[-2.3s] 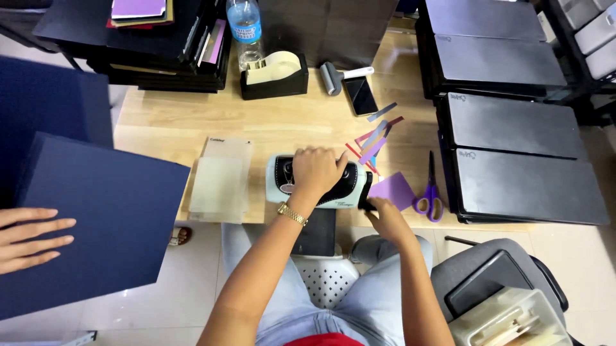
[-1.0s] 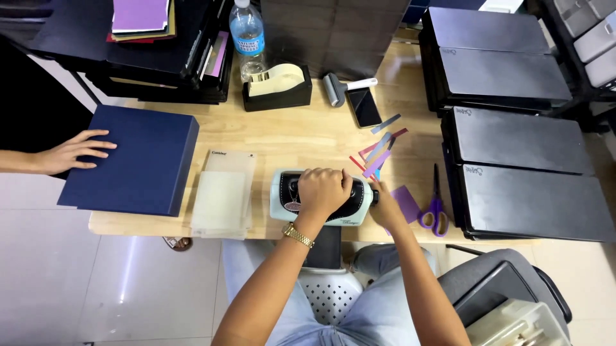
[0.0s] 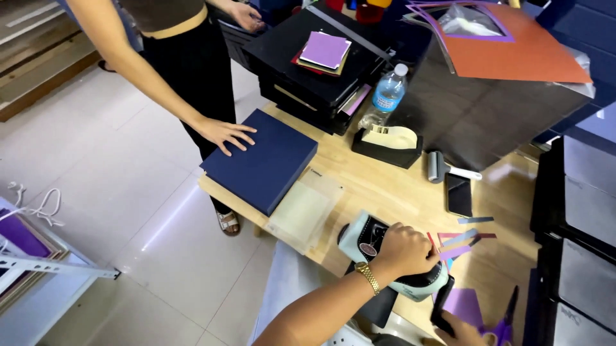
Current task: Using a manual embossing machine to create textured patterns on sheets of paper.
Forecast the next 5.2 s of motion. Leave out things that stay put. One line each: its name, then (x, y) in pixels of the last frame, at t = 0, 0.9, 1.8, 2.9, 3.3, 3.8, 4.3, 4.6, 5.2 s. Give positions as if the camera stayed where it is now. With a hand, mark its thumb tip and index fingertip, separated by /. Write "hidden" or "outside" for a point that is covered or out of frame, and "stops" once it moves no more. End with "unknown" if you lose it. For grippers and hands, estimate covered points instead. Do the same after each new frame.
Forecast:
black crank handle of embossing machine: (441, 308) (444, 306) (458, 276) (432, 289) (426, 303) (455, 270) (431, 294) (440, 307) (464, 271)
black embossing plate: (377, 303) (376, 297) (376, 299) (366, 301) (372, 298) (378, 297) (372, 298) (381, 296) (388, 294)
right hand: (435, 330)/(434, 310) (436, 331)/(438, 322) (471, 277)/(464, 264) (425, 288)/(427, 273) (419, 324)/(421, 319) (467, 269)/(465, 258) (416, 302)/(417, 300) (440, 334)/(446, 343) (474, 275)/(473, 259)

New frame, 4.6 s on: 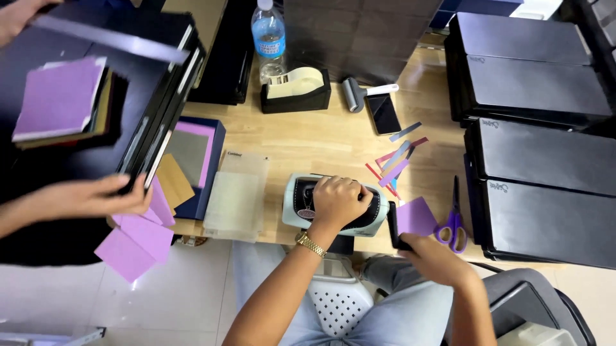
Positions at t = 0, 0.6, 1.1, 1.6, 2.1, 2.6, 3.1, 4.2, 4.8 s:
black crank handle of embossing machine: (394, 229) (401, 190) (387, 185) (401, 203) (388, 224) (387, 190) (403, 203) (393, 197) (404, 182)
black embossing plate: (341, 244) (343, 241) (339, 239) (335, 175) (334, 173) (333, 172) (333, 169) (329, 158) (334, 163)
left hand: (359, 186)/(353, 196) (361, 182)/(355, 193) (359, 183)/(353, 191) (361, 183)/(353, 196) (360, 182)/(356, 194) (360, 182)/(356, 192) (362, 183)/(357, 189) (370, 180)/(357, 183) (364, 183)/(356, 189)
right hand: (401, 252)/(408, 258) (410, 190)/(406, 175) (385, 175)/(383, 178) (414, 211)/(409, 197) (387, 244)/(388, 239) (387, 198)/(383, 177) (415, 220)/(410, 210) (388, 211)/(390, 208) (416, 180)/(409, 169)

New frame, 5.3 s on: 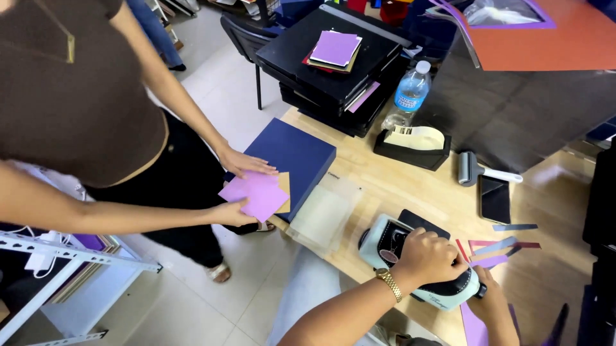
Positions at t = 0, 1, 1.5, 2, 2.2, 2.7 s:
black crank handle of embossing machine: (479, 286) (482, 271) (464, 310) (481, 271) (468, 293) (492, 286)
right hand: (467, 284)/(469, 279) (497, 269)/(497, 254) (457, 334)/(458, 321) (490, 268)/(491, 255) (456, 304)/(455, 297) (507, 294)/(504, 281)

